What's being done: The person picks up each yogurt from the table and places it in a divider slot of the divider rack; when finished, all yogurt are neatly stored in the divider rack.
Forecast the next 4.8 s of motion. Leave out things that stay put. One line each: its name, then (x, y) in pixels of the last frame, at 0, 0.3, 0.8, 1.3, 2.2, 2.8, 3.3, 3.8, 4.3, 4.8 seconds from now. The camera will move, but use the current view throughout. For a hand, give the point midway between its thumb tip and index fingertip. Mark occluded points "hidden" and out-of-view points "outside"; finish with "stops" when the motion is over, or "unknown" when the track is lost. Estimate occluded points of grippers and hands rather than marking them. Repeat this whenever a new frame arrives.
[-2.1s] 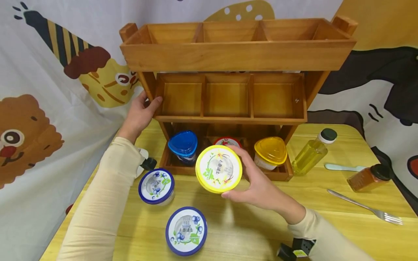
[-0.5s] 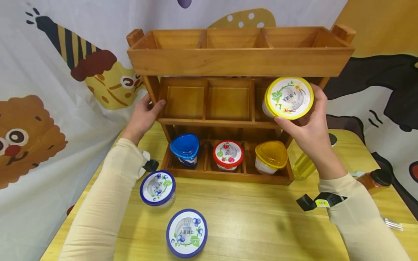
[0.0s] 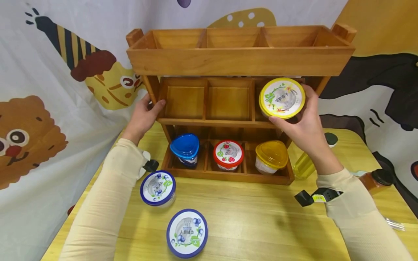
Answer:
right hand: (287, 101) (287, 101) (293, 100) (304, 102) (251, 145) (215, 183) (201, 202) (197, 218) (196, 225) (192, 230)

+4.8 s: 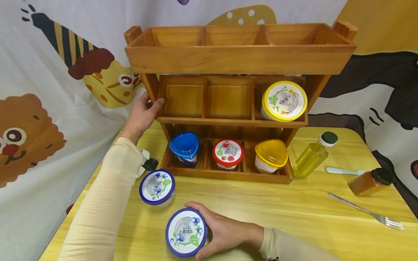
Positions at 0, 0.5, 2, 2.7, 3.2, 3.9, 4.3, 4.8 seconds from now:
blueberry yogurt cup with round blue-rimmed lid: (186, 232) (185, 233) (213, 157) (228, 109) (231, 100) stops
right hand: (191, 229) (190, 230) (218, 159) (233, 112) (235, 101) stops

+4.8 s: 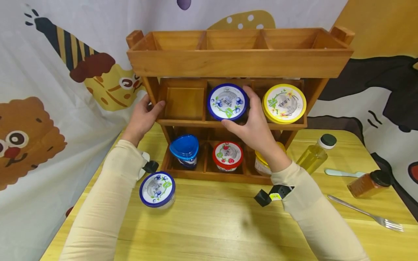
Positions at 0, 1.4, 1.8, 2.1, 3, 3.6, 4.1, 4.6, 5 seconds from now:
blueberry yogurt cup with round blue-rimmed lid: (158, 190) (158, 190) (158, 190) (158, 190) (158, 189) (158, 189) (157, 190) (162, 189) (171, 189)
right hand: (235, 103) (184, 147) (178, 159) (173, 169) (163, 186) (162, 187) (160, 188) (165, 189) (174, 189)

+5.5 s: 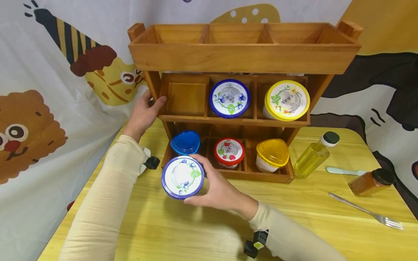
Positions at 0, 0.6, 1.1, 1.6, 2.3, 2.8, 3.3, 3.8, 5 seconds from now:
blueberry yogurt cup with round blue-rimmed lid: (184, 178) (181, 157) (179, 126) (179, 107) (178, 98) (177, 96) (177, 97) stops
right hand: (188, 178) (187, 159) (186, 128) (185, 110) (183, 100) (182, 96) (182, 97) (182, 93) (246, 108)

